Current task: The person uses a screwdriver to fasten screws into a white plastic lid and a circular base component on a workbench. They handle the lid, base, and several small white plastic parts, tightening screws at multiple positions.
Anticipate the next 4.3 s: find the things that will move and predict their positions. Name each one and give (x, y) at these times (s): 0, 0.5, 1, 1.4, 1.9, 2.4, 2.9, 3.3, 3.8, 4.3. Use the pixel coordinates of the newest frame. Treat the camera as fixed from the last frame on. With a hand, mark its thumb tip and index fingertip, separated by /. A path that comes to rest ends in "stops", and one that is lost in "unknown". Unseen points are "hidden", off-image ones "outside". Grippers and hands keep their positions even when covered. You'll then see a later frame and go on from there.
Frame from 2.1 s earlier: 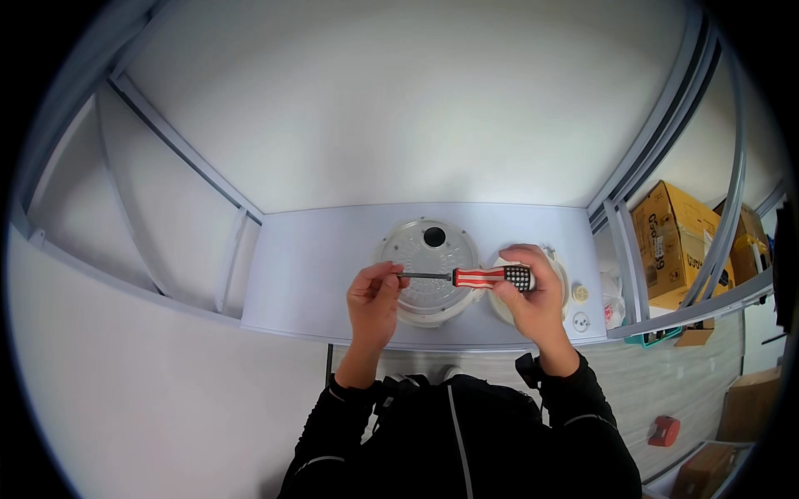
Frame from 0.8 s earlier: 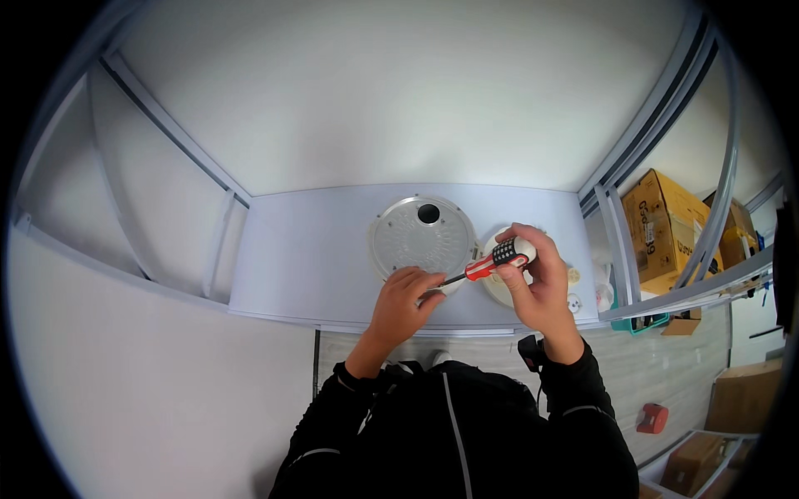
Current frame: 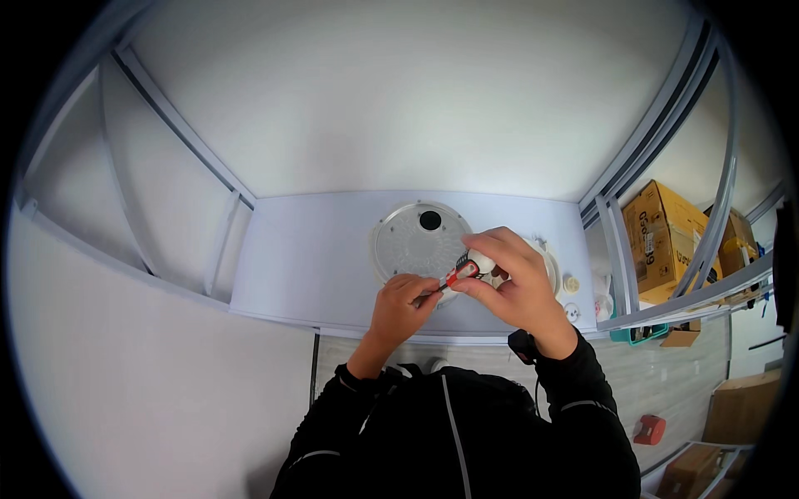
red and white flag-pattern screwdriver: (459, 272) (445, 263) (444, 271) (445, 265) (439, 274) (443, 270) (447, 268) (462, 263) (507, 263) (461, 289)
left hand: (438, 293)/(435, 285) (437, 294)/(434, 285) (437, 293)/(435, 285) (438, 295)/(436, 283) (438, 294)/(437, 281) (439, 294)/(438, 282) (440, 294)/(437, 283) (439, 293)/(438, 281) (415, 287)/(407, 264) (397, 292)/(385, 267)
right hand: (456, 284)/(465, 237) (434, 284)/(442, 212) (440, 277)/(443, 224) (441, 277)/(447, 226) (438, 288)/(434, 240) (443, 280)/(436, 239) (440, 278)/(456, 207) (455, 274)/(484, 200) (506, 263)/(555, 207) (460, 299)/(446, 268)

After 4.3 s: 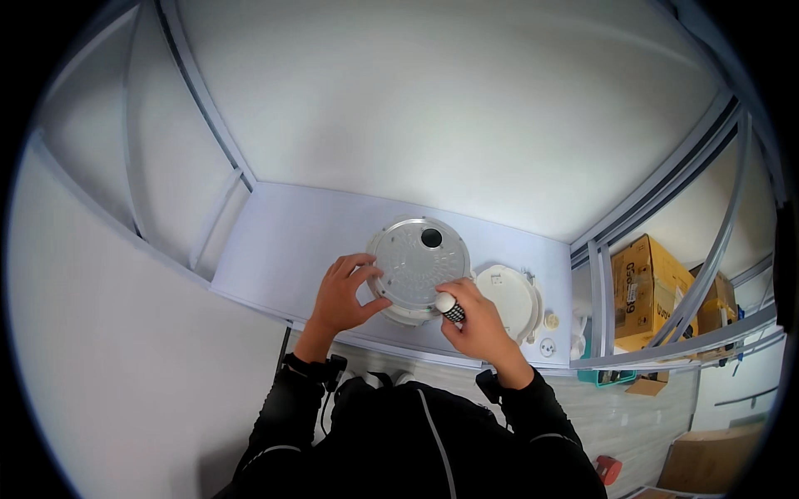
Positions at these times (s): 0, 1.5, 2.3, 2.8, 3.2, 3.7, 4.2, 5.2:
red and white flag-pattern screwdriver: (451, 309) (479, 299) (505, 305) (473, 314) (464, 312) (486, 302) (478, 305) (454, 296)
left hand: (385, 301)/(378, 275) (414, 300)/(410, 298) (414, 294)/(418, 288) (392, 294)/(400, 286) (388, 296)/(395, 287) (418, 310)/(428, 284) (402, 303)/(410, 277) (420, 314)/(423, 301)
right hand: (448, 318)/(440, 287) (459, 300)/(468, 272) (531, 318)/(552, 279) (508, 337)/(526, 297) (487, 328)/(510, 294) (493, 303)/(543, 279) (468, 307)/(516, 278) (437, 303)/(481, 264)

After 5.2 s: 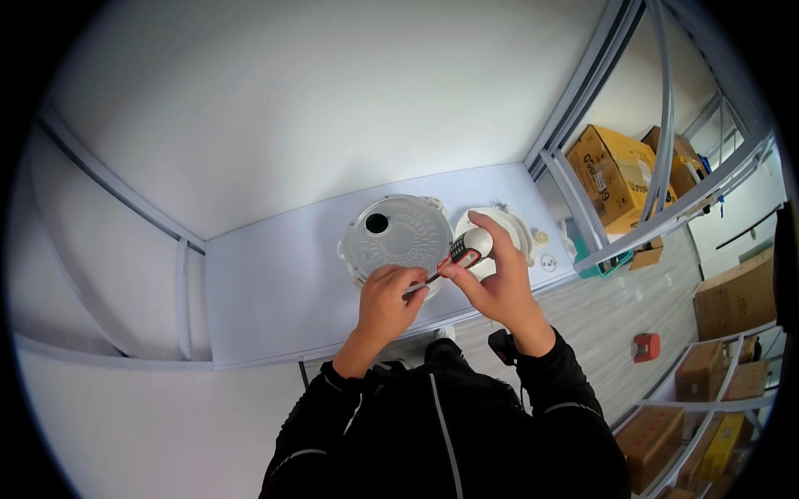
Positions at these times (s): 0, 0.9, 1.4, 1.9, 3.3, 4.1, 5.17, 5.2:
red and white flag-pattern screwdriver: (456, 258) (439, 256) (441, 257) (435, 261) (435, 262) (475, 255) (418, 289) (420, 287)
left hand: (425, 289)/(422, 276) (428, 288)/(421, 276) (425, 290)/(420, 278) (426, 287)/(420, 277) (424, 285)/(419, 277) (423, 292)/(420, 276) (394, 292)/(372, 273) (397, 293)/(374, 274)
right hand: (441, 272)/(466, 216) (427, 264)/(438, 208) (436, 259)/(440, 218) (427, 270)/(434, 222) (422, 264)/(434, 210) (458, 260)/(497, 206) (413, 300)/(408, 275) (414, 297)/(411, 272)

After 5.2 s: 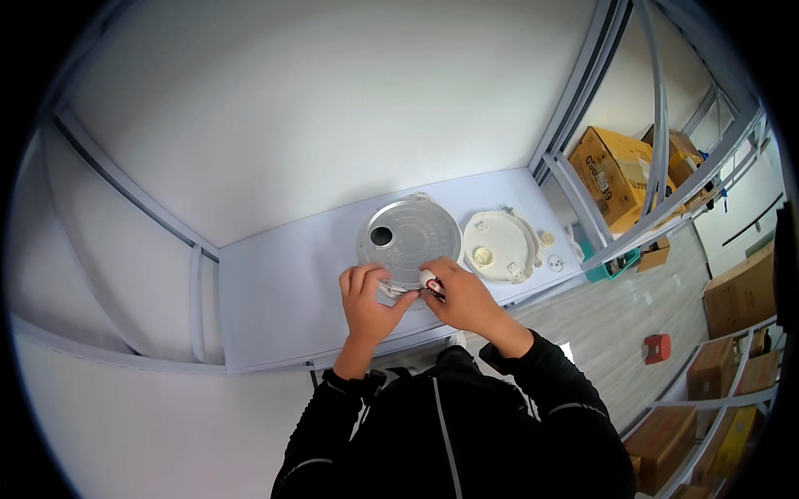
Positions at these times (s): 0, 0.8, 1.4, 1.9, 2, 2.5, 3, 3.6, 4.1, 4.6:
red and white flag-pattern screwdriver: (432, 286) (459, 262) (497, 273) (484, 267) (484, 268) (480, 268) (470, 257) (470, 252) (465, 259) (450, 260)
left hand: (410, 293)/(388, 274) (417, 275)/(414, 272) (417, 284)/(417, 275) (410, 286)/(408, 276) (410, 286)/(408, 276) (407, 286)/(404, 276) (400, 286)/(397, 277) (422, 294)/(410, 262) (421, 294)/(420, 274) (421, 296)/(419, 281)
right hand: (427, 296)/(423, 271) (446, 268)/(450, 247) (485, 295)/(514, 228) (498, 284)/(518, 228) (499, 283)/(518, 228) (496, 281)/(515, 230) (485, 261)/(516, 211) (475, 248)/(514, 195) (456, 264)/(486, 202) (436, 276)/(463, 210)

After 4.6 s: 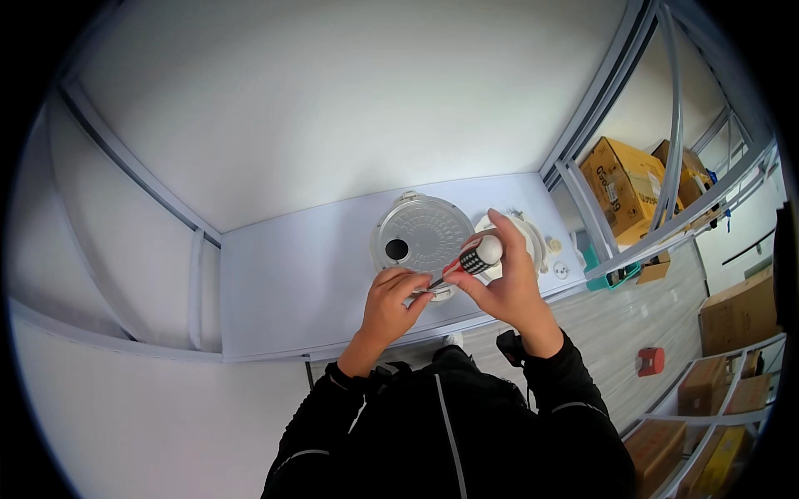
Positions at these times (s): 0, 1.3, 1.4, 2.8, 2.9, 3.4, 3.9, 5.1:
red and white flag-pattern screwdriver: (464, 262) (444, 264) (442, 263) (437, 264) (440, 260) (439, 269) (435, 264) (431, 270)
right hand: (448, 277)/(481, 213) (433, 273)/(443, 221) (430, 274)/(443, 221) (421, 281)/(432, 221) (428, 279)/(437, 222) (431, 280)/(430, 231) (426, 278)/(426, 227) (423, 282)/(422, 234)

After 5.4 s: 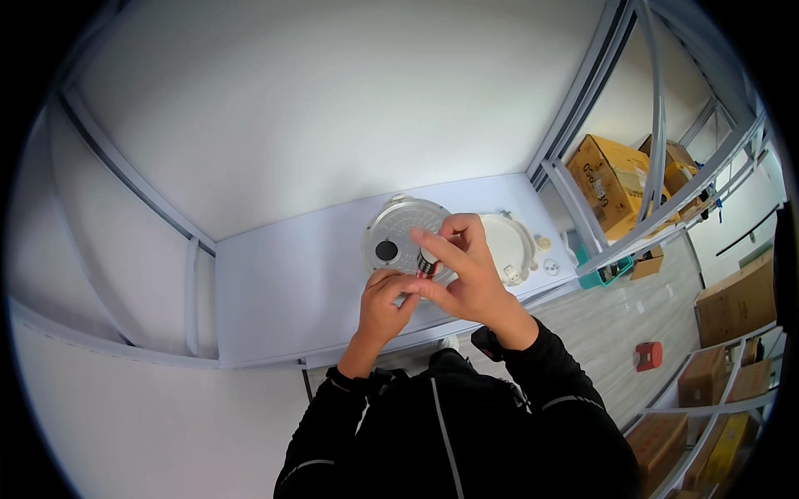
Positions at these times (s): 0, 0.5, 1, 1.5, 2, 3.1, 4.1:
red and white flag-pattern screwdriver: (426, 263) (424, 259) (423, 258) (428, 255) (453, 281) (482, 249) (514, 231)
round metal plate with hole and white rim: (412, 246) (411, 246) (411, 245) (411, 244) (414, 245) (428, 242) (421, 247)
left hand: (418, 291)/(414, 280) (419, 290)/(413, 280) (417, 291)/(413, 280) (417, 291)/(414, 281) (423, 292)/(418, 284) (431, 291)/(424, 282) (430, 267)/(426, 267)
right hand: (420, 273)/(418, 221) (412, 278)/(418, 229) (404, 273)/(418, 210) (412, 273)/(423, 209) (446, 289)/(438, 256) (474, 255)/(467, 233) (498, 238)/(495, 216)

